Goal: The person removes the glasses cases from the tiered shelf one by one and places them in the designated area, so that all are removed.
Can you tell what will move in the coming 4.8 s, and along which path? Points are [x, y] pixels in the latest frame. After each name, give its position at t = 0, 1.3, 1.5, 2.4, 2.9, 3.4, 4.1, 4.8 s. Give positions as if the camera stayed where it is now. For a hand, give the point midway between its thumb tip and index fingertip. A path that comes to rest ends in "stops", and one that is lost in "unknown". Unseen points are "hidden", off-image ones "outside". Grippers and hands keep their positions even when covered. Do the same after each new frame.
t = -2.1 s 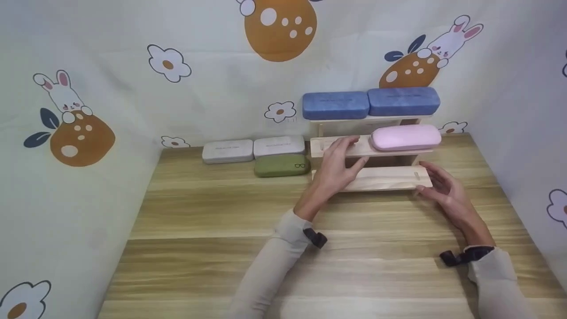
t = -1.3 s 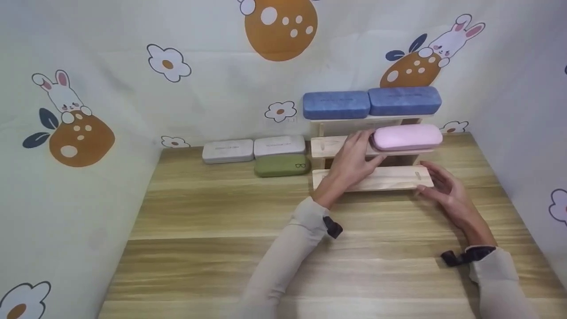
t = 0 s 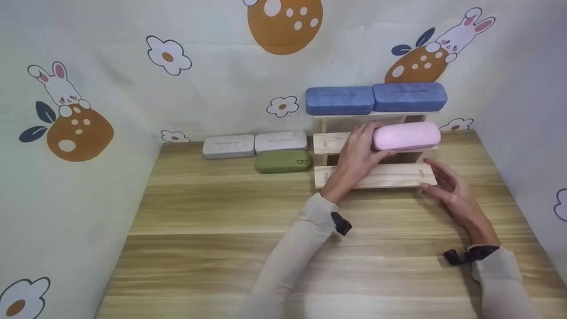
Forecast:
pink glasses case: [407, 136] [385, 147] [380, 148] [352, 149] [330, 145] [306, 138] [282, 139] [269, 145]
left hand: [386, 141] [363, 150] [357, 151] [331, 153] [307, 150] [284, 146] [261, 148] [249, 154]

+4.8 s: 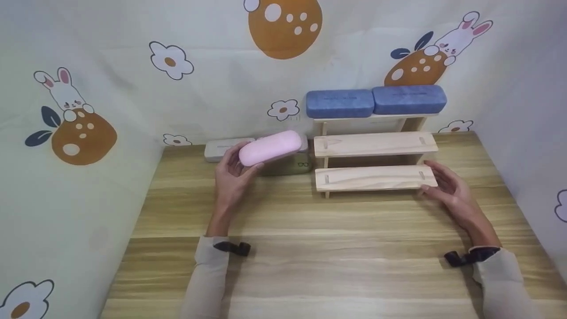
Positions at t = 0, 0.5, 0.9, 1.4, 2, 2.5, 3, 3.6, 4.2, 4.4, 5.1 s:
pink glasses case: [270, 148] [261, 153] [249, 158] [241, 162] [234, 164] [227, 168] stops
left hand: [250, 157] [242, 160] [231, 163] [223, 168] [216, 168] [210, 171] [210, 176] [208, 173] [209, 172] [212, 171] [222, 156]

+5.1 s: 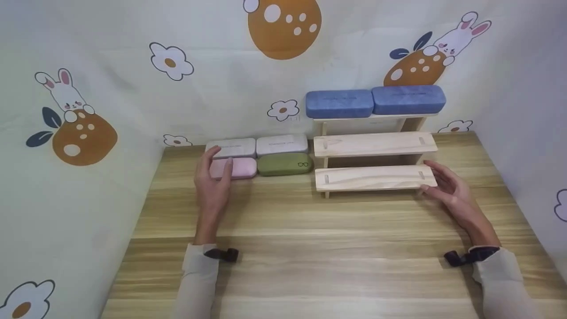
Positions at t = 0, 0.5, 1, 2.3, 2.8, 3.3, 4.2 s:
blue glasses case: [340, 104] [340, 104] [340, 104] [339, 104] [339, 105] [338, 108] [330, 117]
left hand: [222, 156] [249, 146] [284, 131] [312, 107] [311, 108] [312, 116] [304, 128]

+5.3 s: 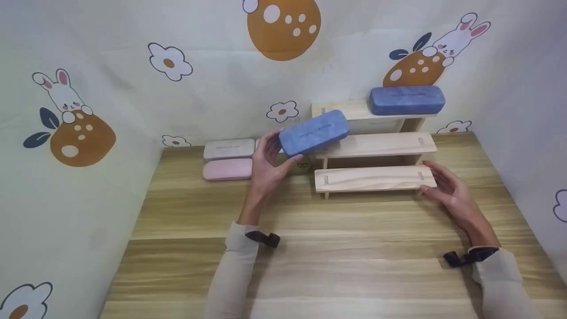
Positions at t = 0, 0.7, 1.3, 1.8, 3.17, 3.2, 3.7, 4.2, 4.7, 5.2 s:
blue glasses case: [315, 133] [302, 140] [288, 146] [277, 159] [284, 184] stops
left hand: [287, 146] [276, 152] [262, 156] [252, 168] [260, 187] stops

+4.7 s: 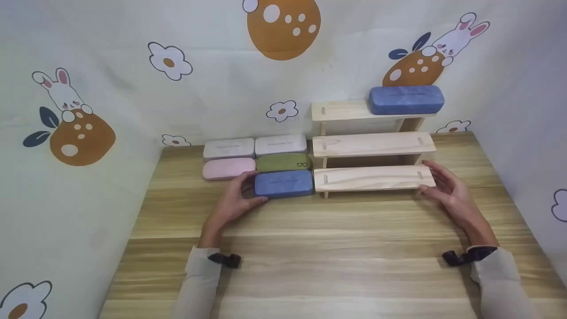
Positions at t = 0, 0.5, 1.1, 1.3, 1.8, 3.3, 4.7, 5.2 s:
left hand: [260, 189] [259, 188] [263, 177] [272, 172] [300, 156] [351, 114] [376, 102] [376, 104]

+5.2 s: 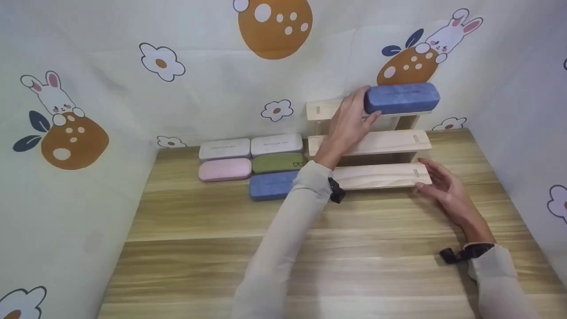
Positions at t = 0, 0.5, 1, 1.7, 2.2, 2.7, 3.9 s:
blue glasses case: [402, 97] [402, 99] [394, 103] [374, 111] [361, 119] [341, 135] [295, 146]
left hand: [371, 102] [372, 105] [370, 111] [349, 117] [335, 126] [316, 138] [263, 150]

